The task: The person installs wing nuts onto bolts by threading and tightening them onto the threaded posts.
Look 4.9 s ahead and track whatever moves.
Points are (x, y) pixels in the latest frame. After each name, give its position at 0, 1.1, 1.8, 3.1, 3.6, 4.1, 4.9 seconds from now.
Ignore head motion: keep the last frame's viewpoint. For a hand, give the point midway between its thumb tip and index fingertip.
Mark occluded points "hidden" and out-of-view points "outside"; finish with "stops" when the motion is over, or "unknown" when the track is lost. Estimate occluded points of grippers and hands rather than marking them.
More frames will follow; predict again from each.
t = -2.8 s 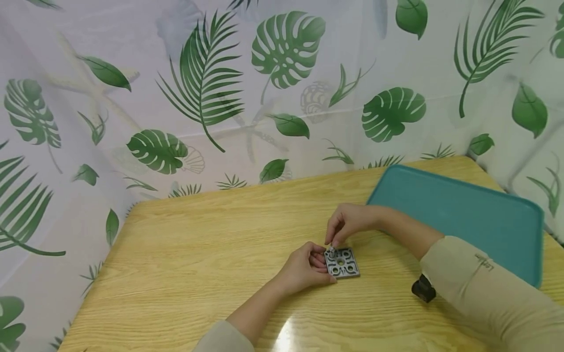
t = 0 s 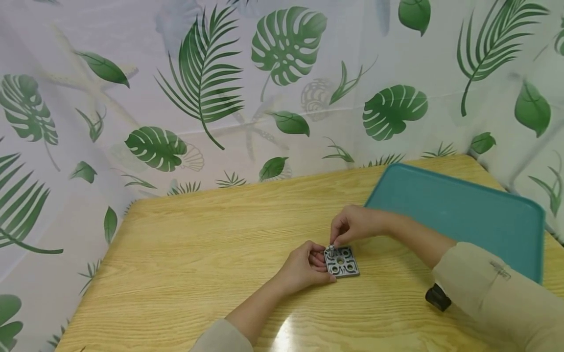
right hand: (338, 240) (342, 251) (335, 240) (340, 243) (340, 233) (335, 241) (339, 245)

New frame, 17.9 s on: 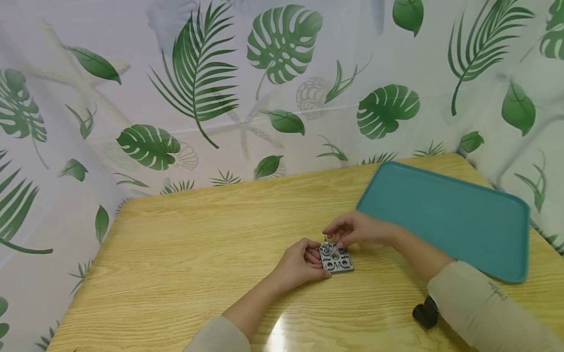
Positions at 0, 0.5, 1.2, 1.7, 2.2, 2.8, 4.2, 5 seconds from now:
right hand: (335, 234) (331, 237) (333, 240) (333, 247) (335, 237) stops

